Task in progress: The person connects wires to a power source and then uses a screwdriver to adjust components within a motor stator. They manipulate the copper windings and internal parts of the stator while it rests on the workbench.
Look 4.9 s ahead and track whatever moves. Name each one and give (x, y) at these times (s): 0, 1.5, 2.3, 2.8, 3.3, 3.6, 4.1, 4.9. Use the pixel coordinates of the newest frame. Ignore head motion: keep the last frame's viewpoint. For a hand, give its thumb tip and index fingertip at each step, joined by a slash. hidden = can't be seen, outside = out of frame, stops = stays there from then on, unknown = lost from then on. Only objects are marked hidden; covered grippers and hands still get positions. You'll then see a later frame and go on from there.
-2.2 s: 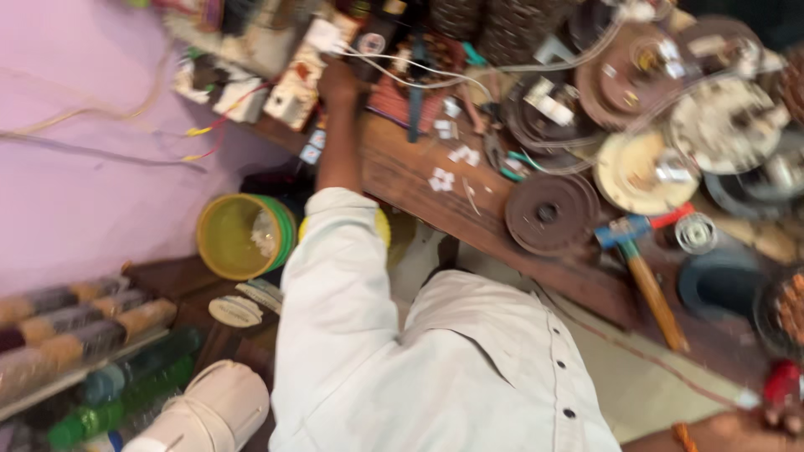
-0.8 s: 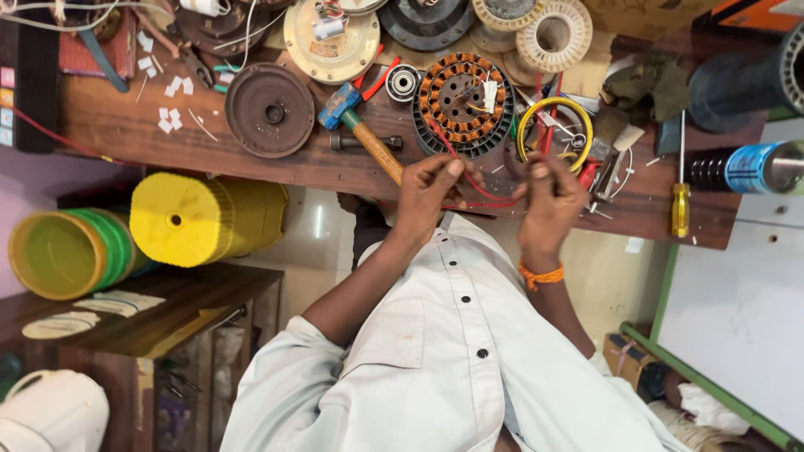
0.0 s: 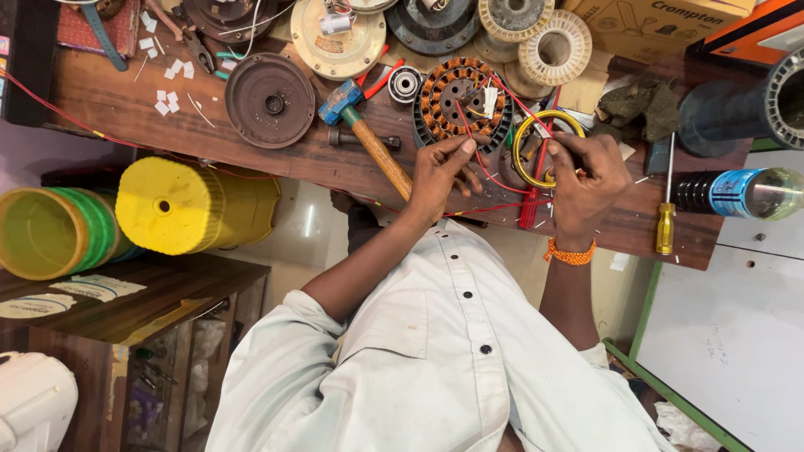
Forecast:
red test probe with wire: (471, 138) (480, 128) (477, 123) (478, 122) (478, 124) (478, 126) (480, 108) (453, 122)
red test probe with wire: (528, 113) (537, 97) (520, 110) (528, 105) (535, 98) (534, 99) (525, 98) (531, 105)
left hand: (469, 143)/(485, 141) (479, 137)/(498, 135) (477, 133)/(493, 130) (479, 134)/(496, 130) (479, 136)/(496, 132) (479, 141)/(498, 139) (478, 122)/(493, 123) (455, 131)/(459, 121)
right hand: (551, 142)/(562, 134) (560, 132)/(570, 122) (545, 140)/(554, 126) (551, 143)/(558, 129) (561, 135)/(568, 119) (558, 133)/(563, 120) (550, 134)/(556, 123) (550, 136)/(552, 119)

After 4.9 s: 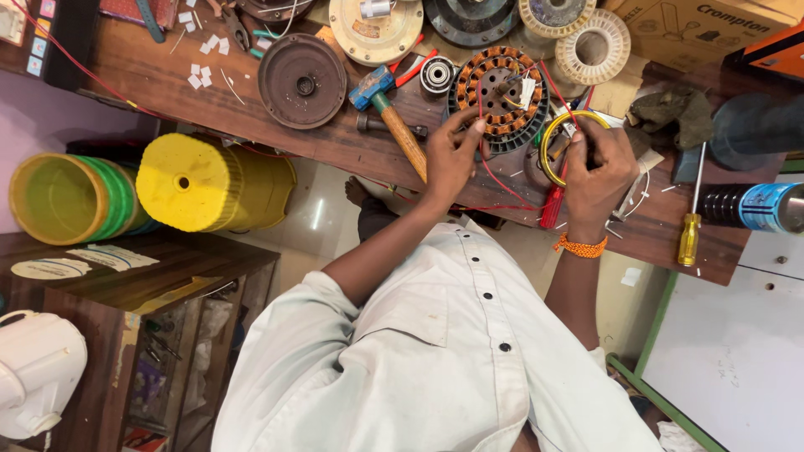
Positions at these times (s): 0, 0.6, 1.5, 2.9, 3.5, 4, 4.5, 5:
red test probe with wire: (481, 116) (481, 114) (491, 120) (483, 115) (472, 114) (498, 131) (495, 158) hidden
red test probe with wire: (563, 103) (565, 99) (557, 99) (558, 94) (555, 107) (554, 110) (517, 156) (497, 198)
left hand: (483, 124)/(487, 116) (480, 119)/(486, 117) (487, 133)/(490, 129) (477, 125)/(480, 123) (470, 124)/(473, 124) (494, 140)/(495, 135) (497, 175)/(494, 171) (380, 85)/(375, 71)
right hand: (579, 136)/(584, 118) (583, 136)/(588, 117) (580, 138)/(587, 121) (574, 136)/(581, 119) (570, 141)/(576, 125) (566, 142)/(569, 128) (519, 179)/(516, 168) (664, 202)/(692, 198)

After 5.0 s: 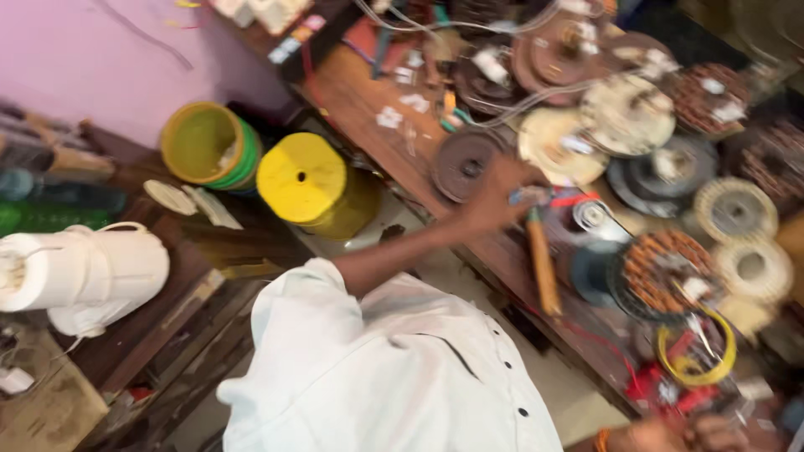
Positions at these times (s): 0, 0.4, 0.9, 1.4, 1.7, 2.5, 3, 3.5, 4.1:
copper-wound motor stator: (666, 271) (666, 271) (666, 271) (666, 271) (666, 271) (646, 272) (603, 256) (588, 246) (650, 267)
yellow ring-shaped coil: (697, 347) (697, 347) (697, 347) (697, 347) (697, 347) (697, 347) (697, 347) (697, 347) (785, 369)
red test probe with wire: (590, 342) (560, 361) (527, 383) hidden hidden hidden hidden hidden hidden
left hand: (542, 200)/(542, 187) (360, 1)/outside outside (357, 166)/(358, 160) (393, 194)/(393, 179) (641, 221)/(640, 225) (616, 206)/(611, 217) (595, 190)/(572, 198) (604, 268)/(618, 225)
right hand: (780, 445)/outside (630, 390)/(635, 399) (502, 403)/(505, 406) (346, 208)/(333, 192) (362, 255)/(351, 240) (636, 433)/(635, 426) (690, 378)/(692, 368) (686, 370)/(689, 362) (691, 368)/(716, 368)

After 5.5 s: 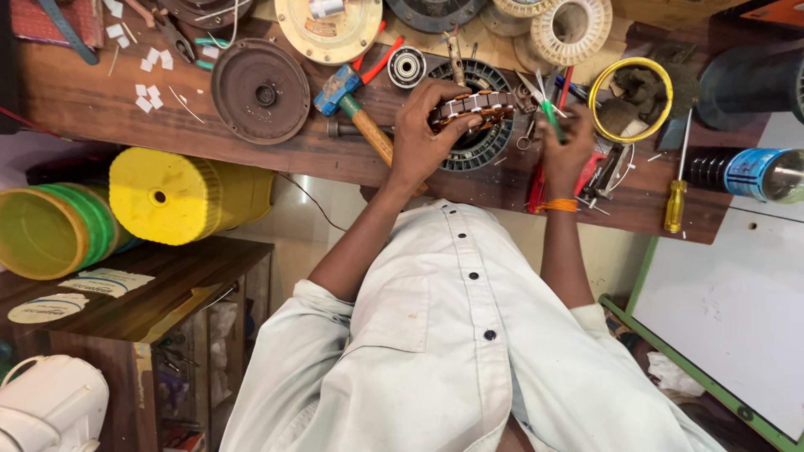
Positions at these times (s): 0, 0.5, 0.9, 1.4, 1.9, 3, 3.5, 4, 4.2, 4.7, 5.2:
copper-wound motor stator: (474, 109) (471, 106) (474, 106) (476, 108) (477, 106) (484, 101) (483, 100) (486, 97) (483, 97) (479, 93) (486, 90)
green-handled screwdriver: (548, 110) (595, 124) (486, 88) (484, 74) (475, 73) (519, 79) (537, 76) (534, 77) (531, 77) (567, 57) (566, 69)
left hand: (476, 119)/(462, 92) (468, 121)/(458, 78) (483, 109)/(476, 78) (475, 108)/(478, 77) (477, 106)/(479, 77) (477, 102)/(478, 76) (485, 103)/(482, 68) (483, 99)/(481, 67) (478, 101)/(477, 70) (466, 92)/(474, 63) (486, 90)/(480, 59)
right hand: (544, 124)/(566, 111) (611, 118)/(615, 108) (511, 84)/(535, 47) (504, 80)/(512, 36) (501, 80)/(515, 51) (532, 72)/(543, 48) (548, 71)/(561, 36) (539, 75)/(542, 44) (539, 72)/(539, 39) (567, 35)/(561, 17) (564, 46)/(563, 22)

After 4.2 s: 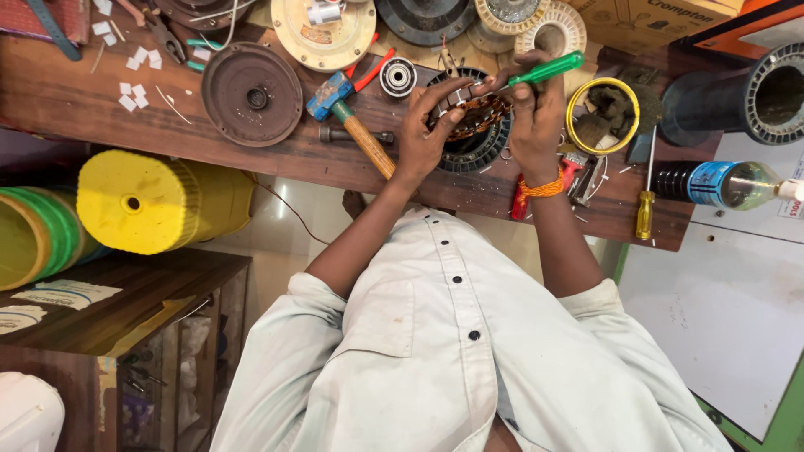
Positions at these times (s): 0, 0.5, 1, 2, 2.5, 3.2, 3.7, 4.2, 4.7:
green-handled screwdriver: (528, 75) (555, 45) (552, 60) (529, 89) (531, 76) (530, 68) (529, 74) (557, 69) (550, 69)
left hand: (466, 110)/(465, 81) (455, 102)/(461, 76) (473, 101)/(467, 72) (478, 102)/(472, 73) (464, 100)/(460, 75) (477, 99)/(476, 71) (466, 100)/(467, 73) (468, 104)/(467, 68) (478, 100)/(480, 73)
right hand: (524, 83)/(523, 54) (549, 50)/(542, 35) (546, 60)/(544, 40) (518, 89)/(524, 69) (530, 79)/(531, 58) (517, 77)/(521, 54) (525, 78)/(526, 54) (561, 69)/(563, 48) (545, 71)/(543, 50)

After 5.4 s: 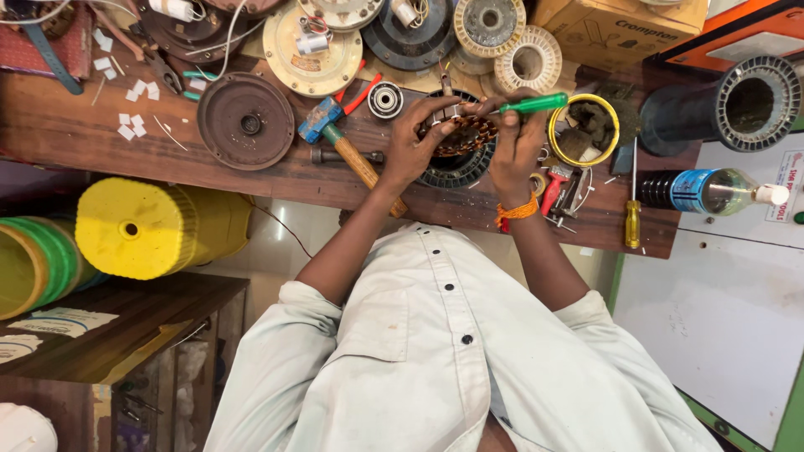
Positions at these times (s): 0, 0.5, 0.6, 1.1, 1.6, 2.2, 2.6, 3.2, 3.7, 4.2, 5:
green-handled screwdriver: (516, 107) (544, 100) (539, 99) (528, 117) (524, 124) (513, 117) (539, 102) (521, 121) (514, 92) (533, 100) (521, 99)
left hand: (454, 124)/(454, 99) (463, 123)/(462, 94) (467, 122)/(465, 93) (477, 123)/(471, 95) (473, 129)/(474, 98) (464, 124)/(464, 96) (461, 127)/(460, 96) (465, 117)/(466, 93) (458, 119)/(459, 94) (450, 122)/(458, 91) (458, 114)/(461, 89)
right hand: (510, 109)/(512, 94) (543, 101)/(538, 88) (538, 99)/(534, 87) (507, 117)/(519, 105) (504, 120)/(516, 109) (501, 112)/(499, 104) (524, 101)/(513, 96) (505, 114)/(503, 106) (498, 97)/(501, 89) (522, 97)/(512, 92) (501, 103)/(494, 101)

